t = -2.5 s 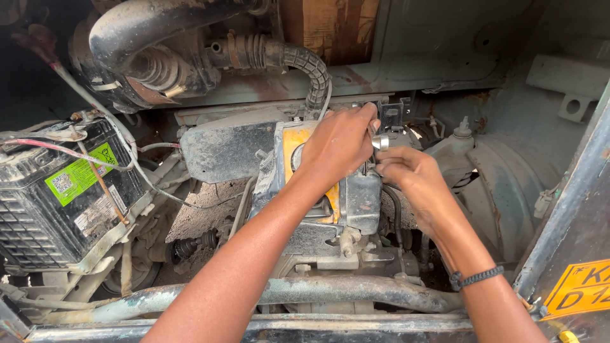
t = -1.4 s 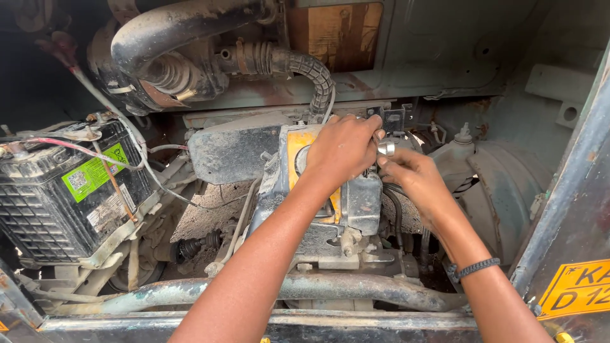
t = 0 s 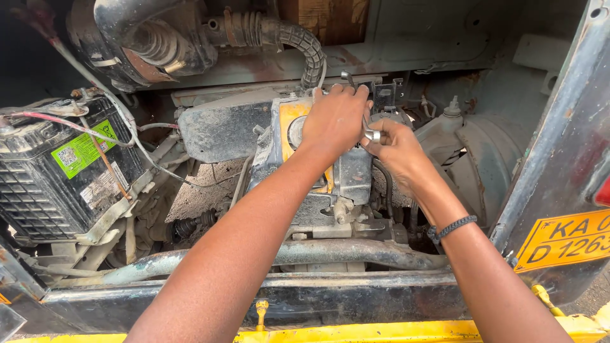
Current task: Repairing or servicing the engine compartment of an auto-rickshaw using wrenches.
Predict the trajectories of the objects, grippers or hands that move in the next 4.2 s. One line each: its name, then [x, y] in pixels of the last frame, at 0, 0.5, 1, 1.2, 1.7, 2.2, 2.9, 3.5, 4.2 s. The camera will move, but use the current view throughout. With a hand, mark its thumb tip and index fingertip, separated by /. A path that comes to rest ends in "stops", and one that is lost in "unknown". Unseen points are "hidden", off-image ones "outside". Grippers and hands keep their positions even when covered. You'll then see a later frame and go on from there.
left hand: [368, 106]/[359, 99] [371, 98]/[357, 99] [372, 99]/[356, 104] [375, 94]/[355, 110] [374, 107]/[354, 111] [375, 111]/[359, 116] [378, 112]/[360, 118] [378, 108]/[361, 115] [377, 107]/[360, 115]
right hand: [362, 142]/[359, 134] [360, 135]/[362, 140] [360, 137]/[365, 147] [363, 144]/[364, 148] [364, 137]/[366, 149] [370, 143]/[366, 137] [373, 141]/[370, 130] [365, 142]/[365, 134] [365, 136]/[364, 153]

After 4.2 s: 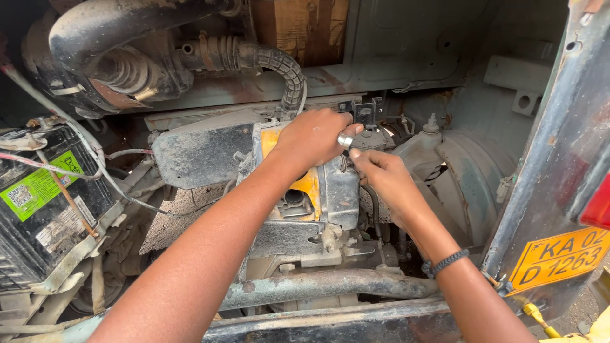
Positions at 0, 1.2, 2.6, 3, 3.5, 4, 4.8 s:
silver ring spanner: [346, 141] [348, 136] [349, 150] [351, 155] stops
left hand: [362, 128]/[346, 134] [363, 129]/[348, 128] [361, 136]/[343, 136] [364, 137]/[346, 138] [366, 140]/[347, 143] [365, 141]/[347, 147] [360, 148]/[347, 150]
right hand: [352, 156]/[351, 172] [353, 159]/[352, 147] [351, 165]/[353, 167] [352, 176]/[355, 167] [352, 173]/[356, 172] [353, 170]/[354, 176] [355, 176]/[351, 165]

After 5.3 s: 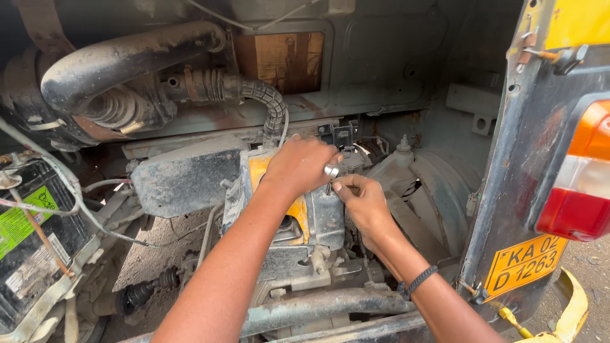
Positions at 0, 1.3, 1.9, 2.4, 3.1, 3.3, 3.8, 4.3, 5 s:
silver ring spanner: [332, 172] [330, 163] [323, 161] [323, 159] [324, 154] stops
left hand: [335, 167]/[328, 163] [337, 161]/[325, 161] [337, 158]/[327, 158] [340, 151]/[328, 154] [342, 146]/[327, 154] [344, 145]/[328, 150] [344, 146]/[328, 151] [344, 147]/[328, 151] [343, 152]/[326, 154]
right hand: [335, 185]/[333, 186] [333, 177]/[332, 185] [329, 184]/[327, 185] [331, 183]/[335, 188] [335, 187]/[331, 182] [339, 180]/[336, 171] [338, 185]/[333, 179] [334, 186]/[332, 185] [333, 181]/[339, 183]

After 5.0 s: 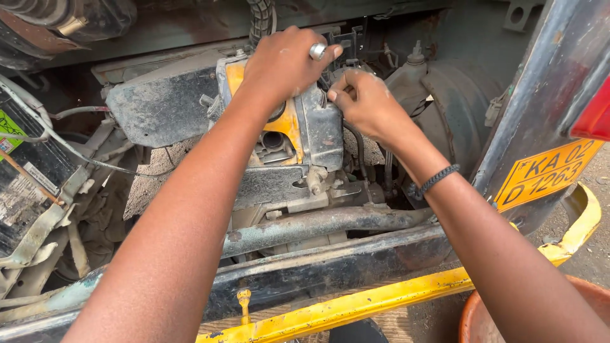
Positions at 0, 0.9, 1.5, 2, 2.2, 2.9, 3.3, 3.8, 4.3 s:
right hand: [331, 93]/[338, 96] [333, 95]/[333, 89] [333, 98]/[333, 105] [333, 95]/[336, 112] [332, 96]/[333, 102] stops

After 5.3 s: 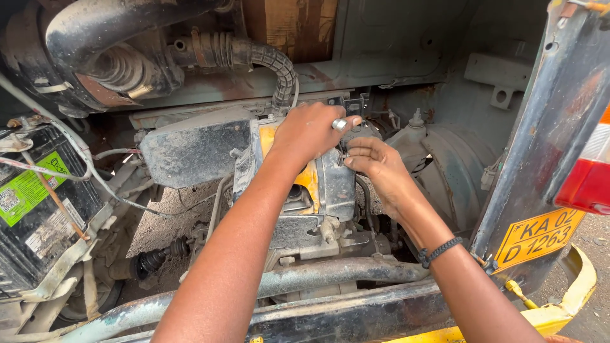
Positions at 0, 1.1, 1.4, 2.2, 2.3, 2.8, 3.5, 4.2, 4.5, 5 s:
right hand: [349, 160]/[347, 146] [352, 163]/[348, 161] [348, 150]/[353, 159] [350, 162]/[344, 153] [353, 152]/[346, 148] [347, 155]/[343, 153] [337, 163]/[332, 154] [346, 155]/[344, 157] [340, 150]/[342, 157] [338, 152]/[335, 157]

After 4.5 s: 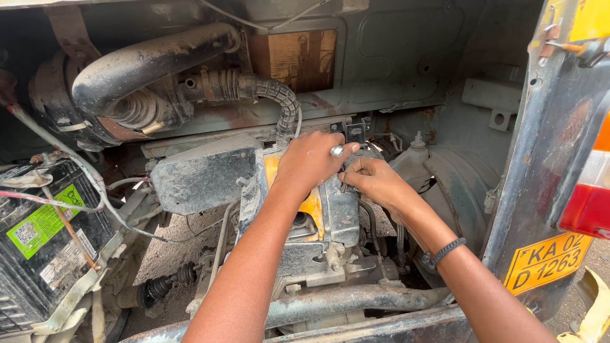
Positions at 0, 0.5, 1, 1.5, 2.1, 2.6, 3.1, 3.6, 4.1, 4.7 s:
silver ring spanner: [336, 152] [339, 153] [324, 133] [330, 121] [327, 121] [357, 185] [321, 122] [338, 129] [323, 141] [314, 122]
left hand: [358, 148]/[340, 148] [360, 146]/[342, 150] [345, 123]/[327, 139] [345, 109]/[330, 118] [333, 113]/[323, 104] [343, 186]/[363, 181] [323, 110]/[320, 114] [343, 129]/[339, 132] [332, 137]/[326, 135] [314, 104]/[318, 118]
right hand: [344, 177]/[345, 183] [341, 179]/[339, 183] [355, 159]/[349, 166] [339, 159]/[330, 157] [325, 166]/[322, 163] [335, 169]/[329, 167] [329, 168]/[320, 169] [327, 175]/[316, 173] stops

